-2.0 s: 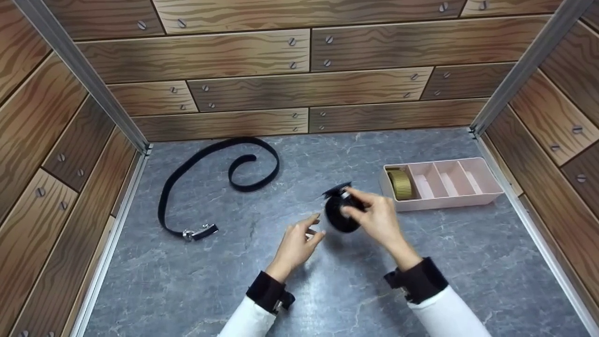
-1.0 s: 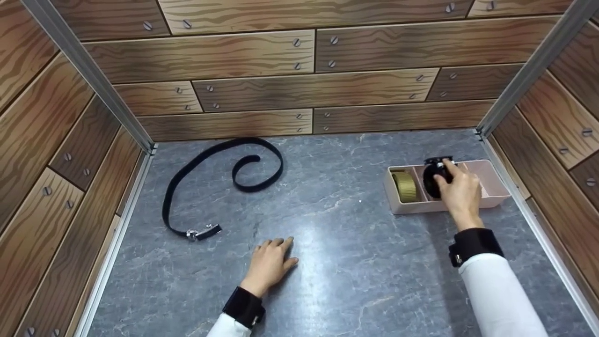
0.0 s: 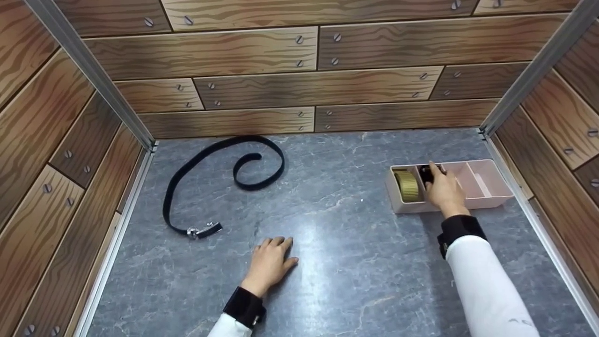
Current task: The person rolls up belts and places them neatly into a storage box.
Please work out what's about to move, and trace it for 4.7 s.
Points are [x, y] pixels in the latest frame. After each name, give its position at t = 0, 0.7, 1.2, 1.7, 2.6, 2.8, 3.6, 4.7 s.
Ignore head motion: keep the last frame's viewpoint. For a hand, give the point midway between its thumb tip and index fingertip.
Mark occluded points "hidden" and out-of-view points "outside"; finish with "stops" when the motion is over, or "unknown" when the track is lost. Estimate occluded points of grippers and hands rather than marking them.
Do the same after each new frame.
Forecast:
black belt with silver buckle: [226, 143] [226, 143] [226, 143] [227, 145] [271, 164] [276, 166] [288, 174] [346, 160]
left hand: [303, 250] [296, 243] [273, 200] [279, 203] [329, 246] [322, 237] [303, 239] [288, 223]
right hand: [433, 176] [393, 178] [347, 225] [337, 230] [336, 229] [339, 237] [341, 215] [341, 247]

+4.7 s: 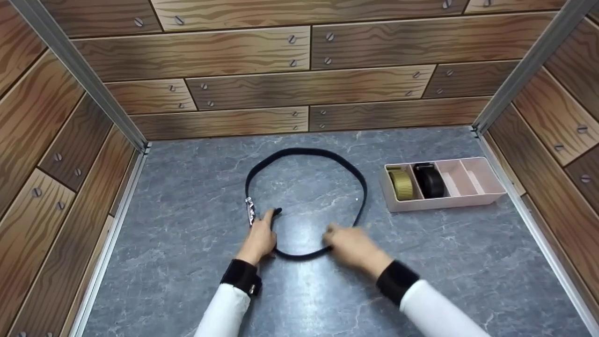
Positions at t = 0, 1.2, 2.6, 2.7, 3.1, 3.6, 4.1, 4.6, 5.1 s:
left hand: [283, 223] [302, 236] [315, 244] [315, 245] [311, 244] [315, 248] [305, 240] stops
right hand: [337, 247] [335, 236] [315, 246] [315, 246] [316, 248] [322, 248] [316, 252] [313, 252] [318, 253]

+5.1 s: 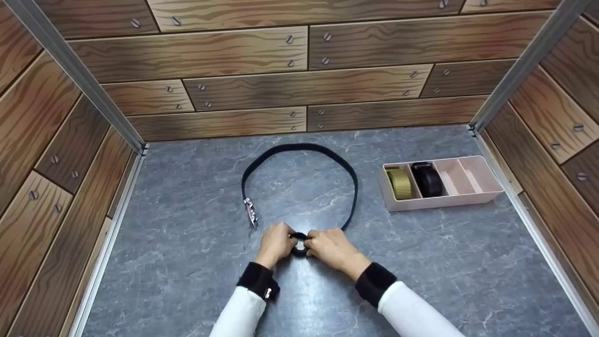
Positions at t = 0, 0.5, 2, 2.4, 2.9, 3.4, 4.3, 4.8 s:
black belt with silver buckle: [347, 167] [347, 169] [340, 180] [340, 182] [340, 184] [341, 187] [337, 192] [335, 194]

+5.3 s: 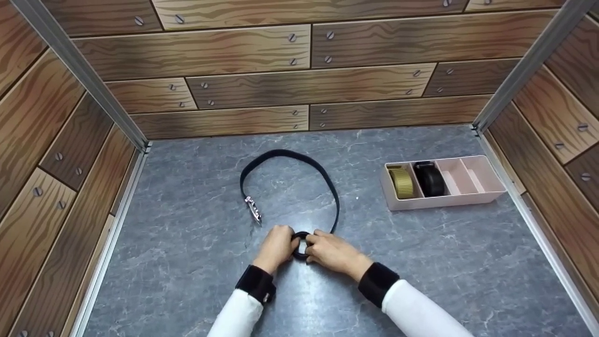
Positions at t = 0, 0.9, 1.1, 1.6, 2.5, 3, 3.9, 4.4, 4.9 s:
black belt with silver buckle: [336, 197] [336, 202] [336, 202] [337, 205] [336, 209] [334, 214] [333, 216] [335, 221] [334, 223]

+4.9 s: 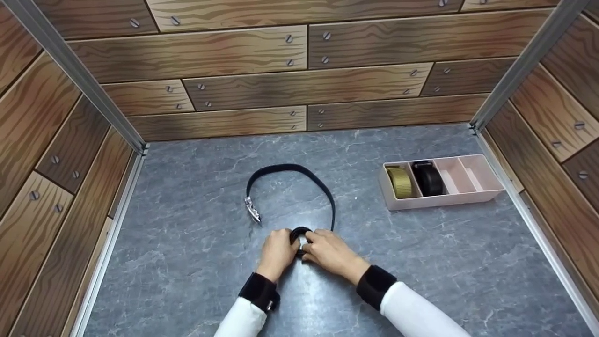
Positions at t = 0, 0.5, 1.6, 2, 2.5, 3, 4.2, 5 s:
black belt with silver buckle: [333, 224] [329, 225] [304, 233] stops

